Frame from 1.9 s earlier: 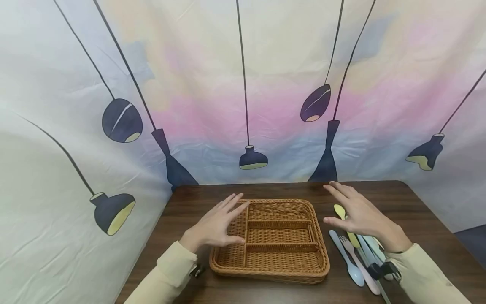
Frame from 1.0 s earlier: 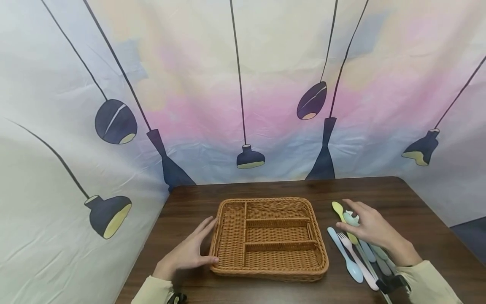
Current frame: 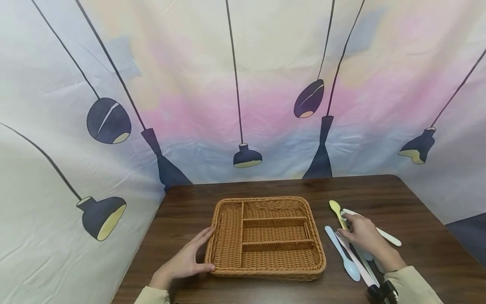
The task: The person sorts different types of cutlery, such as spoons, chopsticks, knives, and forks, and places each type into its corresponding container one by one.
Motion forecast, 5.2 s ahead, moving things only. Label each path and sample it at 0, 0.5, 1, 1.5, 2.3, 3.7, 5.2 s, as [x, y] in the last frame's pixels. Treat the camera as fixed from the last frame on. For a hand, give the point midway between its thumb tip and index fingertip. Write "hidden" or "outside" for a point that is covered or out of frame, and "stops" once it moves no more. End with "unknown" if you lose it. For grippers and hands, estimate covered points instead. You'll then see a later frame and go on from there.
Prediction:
yellow plastic spoon: [342, 221] [342, 221] [341, 221] [341, 216] [325, 203] [276, 237] [276, 258]
right hand: [336, 225] [337, 226] [339, 226] [340, 221] [325, 210] [279, 242] [279, 243]

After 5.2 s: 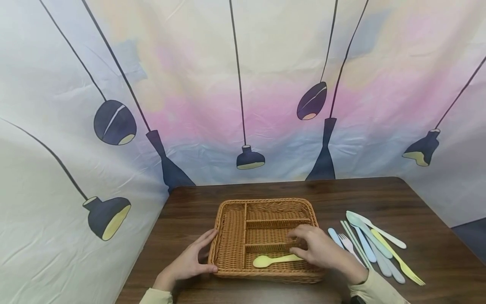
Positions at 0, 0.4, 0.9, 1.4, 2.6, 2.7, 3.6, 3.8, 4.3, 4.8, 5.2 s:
light blue plastic spoon: [336, 238] [336, 238] [336, 238] [336, 238] [345, 253] [345, 253] [350, 252] [350, 251] [332, 225] [328, 219] [321, 214]
right hand: [282, 245] [288, 230] [303, 213] [317, 205] [324, 230] [324, 231] [325, 232] [326, 230] [323, 225] [318, 219] [311, 214]

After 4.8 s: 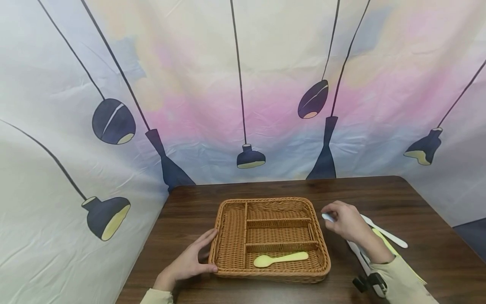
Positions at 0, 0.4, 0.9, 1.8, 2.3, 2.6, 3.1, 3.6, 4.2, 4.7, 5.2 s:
light blue plastic spoon: [330, 219] [324, 214] [314, 211] [287, 220] [273, 229] [269, 234] [288, 262] stops
right hand: [319, 218] [312, 213] [300, 210] [272, 221] [258, 231] [253, 238] [251, 247] [252, 245] [259, 235] [272, 223] [285, 215]

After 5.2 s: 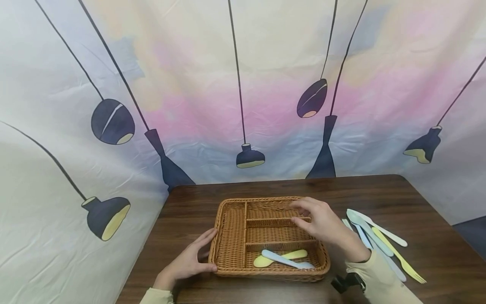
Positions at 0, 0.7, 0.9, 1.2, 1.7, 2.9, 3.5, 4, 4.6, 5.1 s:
mint green plastic spoon: [372, 234] [372, 234] [372, 234] [372, 234] [372, 234] [372, 234] [363, 225] [362, 225] [364, 223] [359, 218]
right hand: [284, 214] [309, 206] [315, 203] [324, 202] [338, 204] [356, 216] [357, 226] [359, 227] [362, 225] [355, 219]

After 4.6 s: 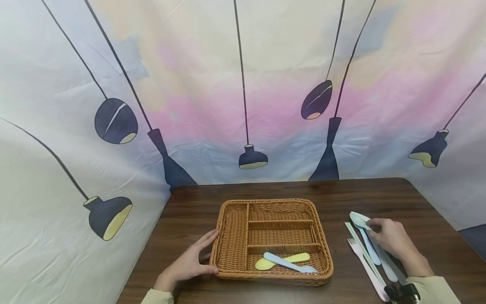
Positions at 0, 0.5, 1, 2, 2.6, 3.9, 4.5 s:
mint green plastic spoon: [369, 228] [365, 222] [357, 217] [332, 209] [314, 216] [287, 244] [293, 264]
right hand: [366, 228] [359, 223] [351, 218] [326, 210] [305, 218] [277, 246] [279, 244]

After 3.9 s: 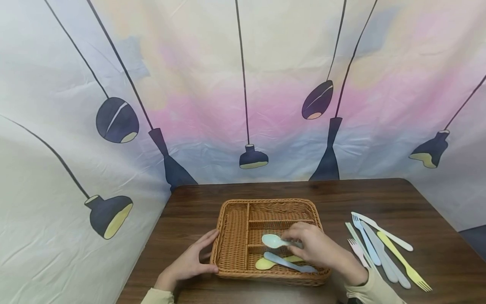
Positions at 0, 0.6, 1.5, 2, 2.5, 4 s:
mint green plastic spoon: [288, 243] [293, 264] stops
right hand: [277, 246] [279, 244] [284, 237] [299, 223] [321, 214] [371, 208]

